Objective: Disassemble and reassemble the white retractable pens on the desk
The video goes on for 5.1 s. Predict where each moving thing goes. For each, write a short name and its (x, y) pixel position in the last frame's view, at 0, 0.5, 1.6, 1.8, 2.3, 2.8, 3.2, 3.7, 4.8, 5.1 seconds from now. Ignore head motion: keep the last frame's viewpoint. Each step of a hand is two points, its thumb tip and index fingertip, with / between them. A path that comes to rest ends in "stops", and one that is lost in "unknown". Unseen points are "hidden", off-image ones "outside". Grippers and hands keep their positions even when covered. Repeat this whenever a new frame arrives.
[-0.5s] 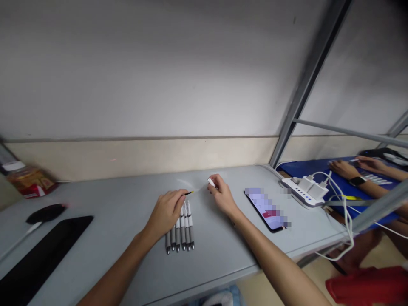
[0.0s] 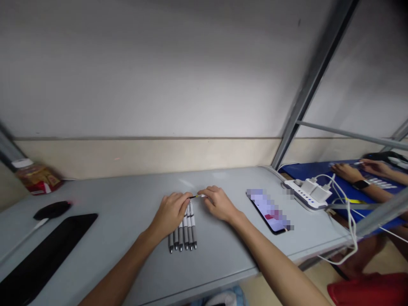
left hand: (189, 200)/(193, 199) (189, 202)/(194, 200) (192, 202)/(193, 207) (193, 204)/(194, 208) (194, 203)/(196, 206) (191, 202)/(193, 202) (189, 200)/(191, 200) (187, 199)/(189, 199) (188, 200)/(186, 207) (185, 201)/(183, 211)
right hand: (206, 198)/(198, 194) (204, 201)/(195, 196) (200, 202)/(196, 201) (199, 204)/(196, 202) (198, 203)/(196, 205) (203, 200)/(202, 199) (205, 197)/(206, 195) (209, 191)/(209, 195) (205, 195)/(205, 195) (203, 197)/(204, 202)

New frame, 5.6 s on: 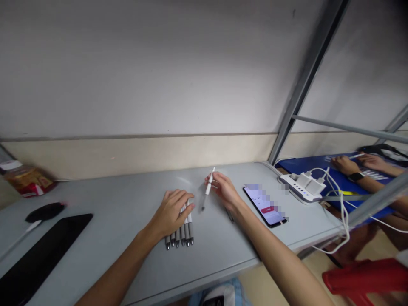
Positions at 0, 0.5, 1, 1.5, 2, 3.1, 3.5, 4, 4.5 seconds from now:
white retractable pen with gray grip: (208, 190) (222, 187) (222, 188) (219, 189) (223, 205) (223, 210) hidden hidden hidden
left hand: (192, 204)/(194, 201) (187, 208)/(186, 207) (193, 208)/(188, 207) (187, 204)/(185, 200) (185, 201)/(180, 196) (184, 208)/(188, 201) (185, 207)/(187, 200) (184, 208)/(187, 200) (188, 209)/(190, 198)
right hand: (213, 174)/(211, 180) (222, 170)/(220, 167) (221, 169)/(220, 169) (217, 173)/(214, 171) (212, 191)/(217, 188) (213, 197)/(215, 187) (205, 207)/(192, 199) (199, 216)/(191, 217) (199, 216)/(198, 214)

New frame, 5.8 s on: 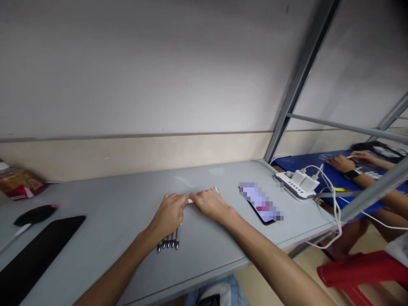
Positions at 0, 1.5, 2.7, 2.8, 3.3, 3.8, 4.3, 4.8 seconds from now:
white retractable pen with gray grip: (189, 201) (186, 197) (187, 200) (188, 200) (187, 198) (188, 196) (192, 189) (188, 194)
left hand: (183, 202)/(185, 209) (184, 200)/(185, 202) (185, 202)/(186, 207) (185, 202)/(187, 205) (183, 200)/(183, 205) (183, 199)/(186, 201) (178, 198)/(184, 195) (179, 199)/(185, 198)
right hand: (191, 203)/(194, 202) (190, 198)/(188, 196) (191, 200)/(188, 200) (191, 200)/(188, 199) (195, 199)/(191, 196) (199, 196)/(193, 195) (206, 188)/(200, 186) (197, 194)/(192, 192)

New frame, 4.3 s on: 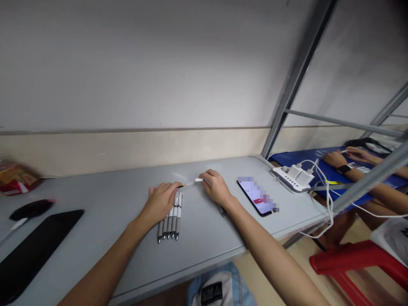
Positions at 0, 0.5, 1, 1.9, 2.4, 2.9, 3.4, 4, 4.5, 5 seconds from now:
white retractable pen with gray grip: (191, 183) (187, 188) (185, 190) (182, 189) (184, 189) (184, 189) (186, 189) (183, 189) (185, 187) (218, 181)
left hand: (176, 192)/(182, 189) (178, 193)/(184, 192) (182, 194)/(184, 196) (177, 191)/(178, 196) (177, 191)/(179, 196) (178, 193)/(180, 195) (180, 193)/(181, 197) (178, 192)/(178, 198) (178, 191)/(177, 196) (181, 200)/(181, 196)
right hand: (204, 182)/(199, 180) (196, 188)/(191, 186) (191, 192)/(186, 188) (196, 189)/(193, 187) (197, 189)/(196, 186) (197, 189)/(196, 187) (198, 189)/(198, 191) (197, 189)/(194, 186) (198, 182)/(202, 192) (217, 165)/(216, 162)

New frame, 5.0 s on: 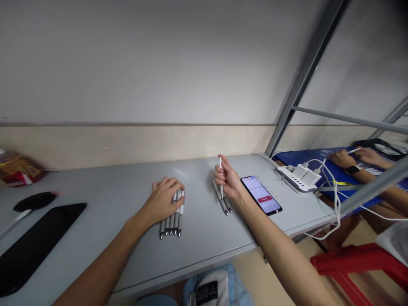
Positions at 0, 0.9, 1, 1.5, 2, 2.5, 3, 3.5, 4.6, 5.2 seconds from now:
white retractable pen with gray grip: (221, 178) (221, 178) (221, 177) (227, 183) (229, 192) (226, 195) (226, 196) (223, 186) stops
white retractable pen with gray grip: (181, 213) (181, 213) (181, 213) (181, 213) (183, 213) (185, 214) (190, 209) (189, 195) (187, 187) (186, 185)
left hand: (184, 196)/(184, 193) (187, 199)/(186, 192) (187, 199)/(185, 193) (188, 201)/(187, 196) (192, 206)/(191, 207) (193, 207)/(193, 211) (191, 203)/(191, 199) (190, 194)/(193, 189) (179, 189)/(180, 196) (181, 187)/(181, 193)
right hand: (221, 161)/(220, 159) (219, 161)/(219, 161) (218, 162)/(217, 160) (223, 167)/(222, 167) (225, 180)/(222, 177) (225, 181)/(222, 178) (222, 175)/(220, 173) (198, 183)/(198, 189) (200, 182)/(202, 194) (198, 184)/(195, 184)

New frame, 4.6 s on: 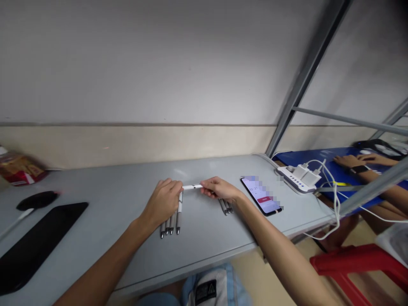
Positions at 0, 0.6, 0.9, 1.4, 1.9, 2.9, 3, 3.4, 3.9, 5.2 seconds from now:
left hand: (180, 190)/(181, 197) (181, 188)/(181, 194) (184, 190)/(184, 192) (187, 192)/(187, 195) (186, 193)/(186, 199) (187, 193)/(186, 197) (186, 193)/(186, 197) (186, 193)/(191, 191) (180, 188)/(185, 186) (189, 195)/(188, 198)
right hand: (201, 183)/(203, 195) (198, 185)/(195, 185) (200, 186)/(197, 186) (193, 191)/(191, 191) (192, 193)/(191, 193) (192, 194)/(189, 192) (193, 192)/(190, 192) (202, 191)/(197, 188) (205, 181)/(201, 179) (194, 194)/(190, 191)

